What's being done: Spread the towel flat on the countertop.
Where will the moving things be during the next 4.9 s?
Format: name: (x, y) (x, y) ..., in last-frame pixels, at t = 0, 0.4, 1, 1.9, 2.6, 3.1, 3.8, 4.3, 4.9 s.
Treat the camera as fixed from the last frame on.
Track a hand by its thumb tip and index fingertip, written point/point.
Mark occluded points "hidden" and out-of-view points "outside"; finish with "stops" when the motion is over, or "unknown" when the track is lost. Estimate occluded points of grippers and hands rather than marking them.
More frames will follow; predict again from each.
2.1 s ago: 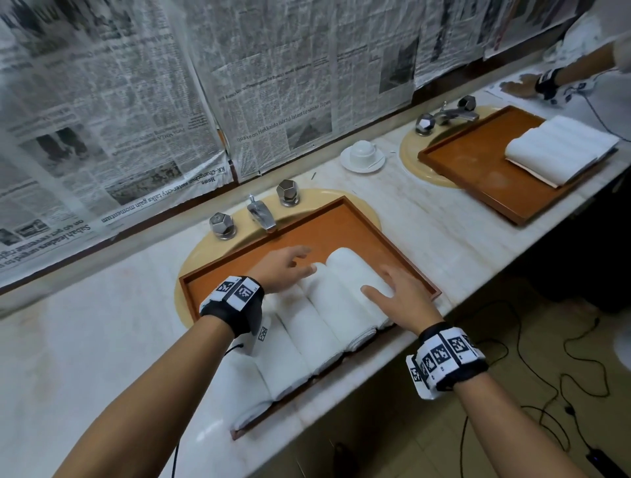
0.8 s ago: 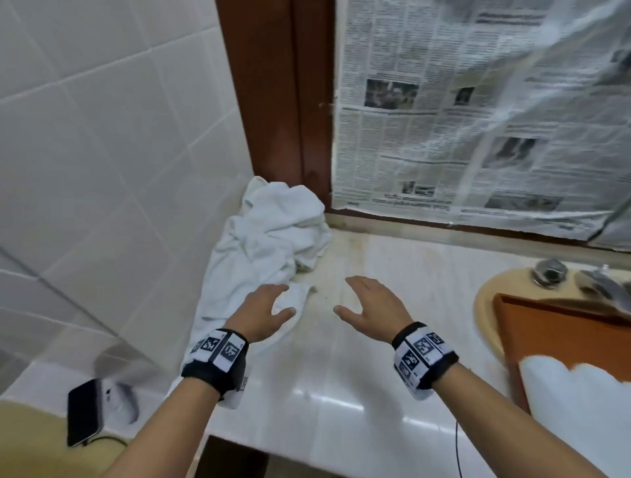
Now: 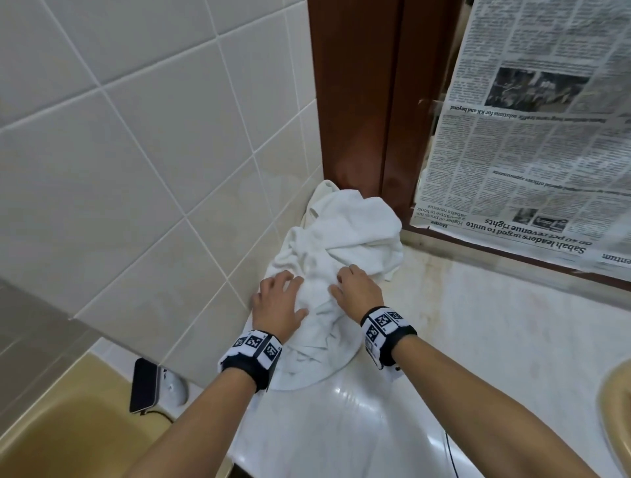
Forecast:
white hand towel: (315, 296) (331, 292) (440, 435) outside outside outside outside outside outside
left hand: (307, 309)/(301, 279) (328, 323)/(316, 295) (435, 470)/(449, 426) outside outside (421, 466)/(428, 471) (463, 429)/(463, 425) (403, 471)/(390, 467) outside
right hand: (331, 284)/(342, 281) (364, 297)/(373, 305) outside/(613, 454) outside outside outside outside outside outside

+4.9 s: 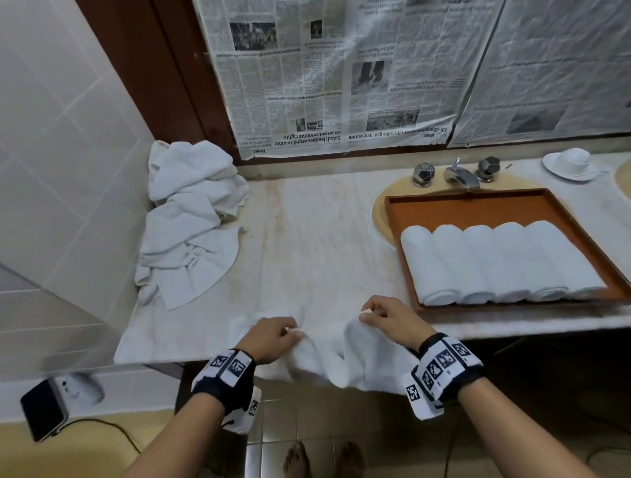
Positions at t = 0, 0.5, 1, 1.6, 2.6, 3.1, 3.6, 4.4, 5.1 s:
white hand towel: (330, 357) (325, 334) (314, 356) (318, 314) (297, 259) (294, 255) (304, 244) stops
left hand: (300, 332)/(295, 338) (259, 255)/(256, 267) (267, 328)/(261, 339) (231, 234)/(228, 245) (192, 109)/(193, 119) (195, 124)/(197, 131) (239, 156)/(239, 160) (293, 214)/(293, 208) (295, 199)/(295, 192)
right hand: (361, 315)/(365, 318) (385, 250)/(388, 255) (362, 295)/(366, 300) (388, 243)/(392, 247) (402, 112)/(407, 116) (377, 112)/(382, 114) (359, 147)/(362, 150) (303, 220)/(305, 208) (308, 205)/(308, 195)

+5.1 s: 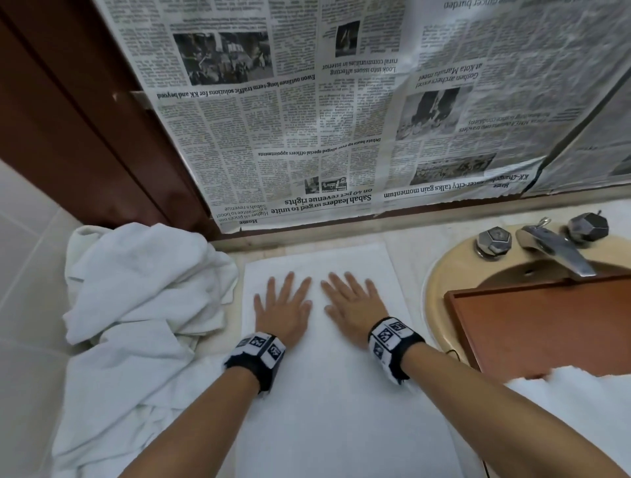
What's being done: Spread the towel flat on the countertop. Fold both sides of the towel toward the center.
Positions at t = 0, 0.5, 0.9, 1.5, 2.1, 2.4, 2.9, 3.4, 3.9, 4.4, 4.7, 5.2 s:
white hand towel: (330, 375) (334, 360) (346, 355) (351, 358) (315, 372) (292, 363) (291, 359) (286, 354) (292, 356) (294, 360) (328, 361) (334, 372)
left hand: (309, 300)/(306, 278) (293, 283)/(284, 268) (395, 264)/(379, 262) (391, 254)/(394, 258) (318, 251)/(321, 258) (259, 271)/(264, 276) (256, 275)/(252, 277) (241, 276)/(234, 272) (259, 286)/(254, 266) (264, 283)/(260, 264) (284, 279)/(280, 260) (294, 295)/(291, 278)
right hand: (329, 305)/(325, 282) (395, 291)/(402, 276) (404, 333)/(409, 332) (418, 330)/(422, 330) (355, 341)/(359, 333) (287, 393)/(284, 365) (270, 346)/(270, 347) (248, 353)/(254, 339) (278, 288)/(275, 266) (303, 339)/(307, 329) (341, 331)/(342, 299) (347, 379)/(348, 350)

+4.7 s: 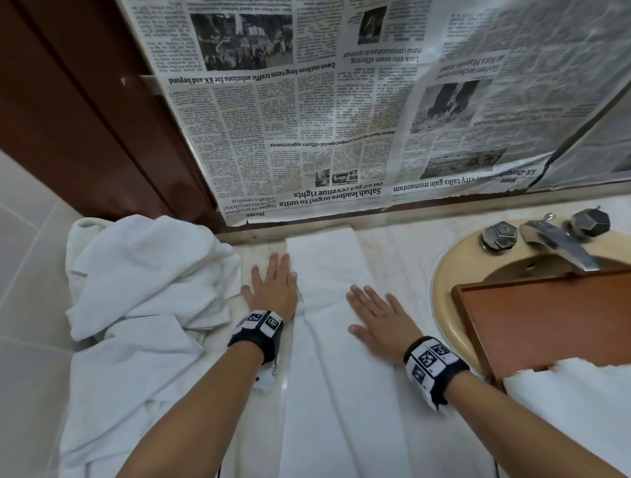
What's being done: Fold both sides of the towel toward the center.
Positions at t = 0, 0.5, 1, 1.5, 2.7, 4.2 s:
white hand towel: (337, 355) (344, 366) (343, 398) (338, 398) (333, 346) (365, 398)
left hand: (292, 273)/(286, 254) (303, 289)/(298, 272) (309, 329)/(307, 337) (292, 334)/(285, 332) (295, 274)/(292, 253) (334, 341)/(331, 312)
right hand: (352, 326)/(350, 293) (359, 373)/(358, 344) (350, 413)/(360, 417) (292, 447)/(302, 443) (341, 275)/(343, 252) (380, 338)/(370, 311)

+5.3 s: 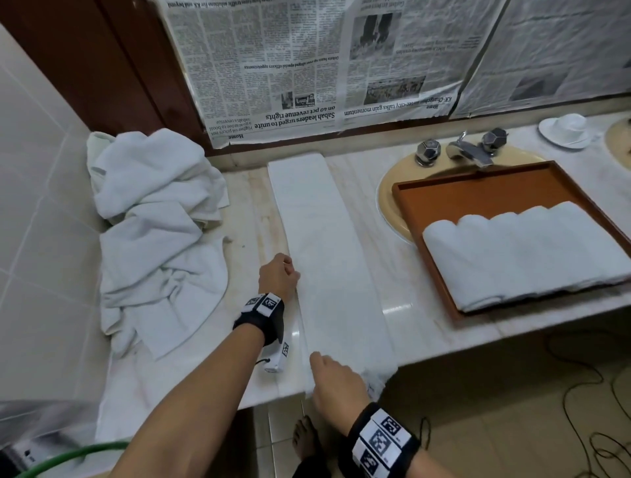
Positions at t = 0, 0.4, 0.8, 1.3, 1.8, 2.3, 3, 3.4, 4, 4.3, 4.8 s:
left hand: (294, 273)/(290, 264) (296, 284)/(288, 266) (311, 276)/(303, 254) (293, 244)/(283, 229) (311, 255)/(303, 235) (318, 282)/(307, 262) (319, 304)/(315, 287) (320, 316)/(316, 289) (323, 319)/(312, 299) (322, 351)/(310, 338) (306, 316)/(308, 308)
right hand: (318, 385)/(312, 366) (333, 318)/(331, 314) (332, 264)/(330, 242) (351, 242)/(352, 224) (334, 260)/(328, 242) (353, 296)/(354, 284) (368, 372)/(370, 369) (376, 389)/(367, 364) (372, 402)/(375, 382) (373, 409)/(368, 383) (351, 309)/(353, 282)

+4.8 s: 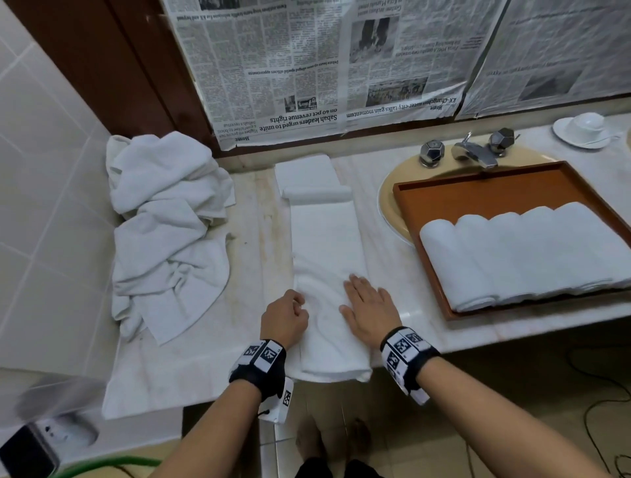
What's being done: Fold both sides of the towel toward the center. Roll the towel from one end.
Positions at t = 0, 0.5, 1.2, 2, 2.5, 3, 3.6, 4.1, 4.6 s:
white hand towel: (327, 266) (328, 253) (328, 261) (330, 263) (330, 262) (328, 259) (325, 257) (323, 255) (322, 260)
left hand: (299, 309)/(302, 302) (295, 299)/(303, 295) (306, 320)/(303, 307) (344, 374)/(329, 333) (309, 361)/(311, 357) (320, 302)/(318, 280) (316, 263)/(312, 244) (305, 254)/(296, 237) (283, 270)/(277, 250)
right hand: (344, 305)/(348, 279) (351, 304)/(353, 281) (370, 347)/(370, 335) (377, 352)/(387, 351) (367, 326)/(359, 313) (330, 305)/(329, 281) (327, 265)/(324, 246) (331, 255)/(333, 235) (355, 281)/(355, 274)

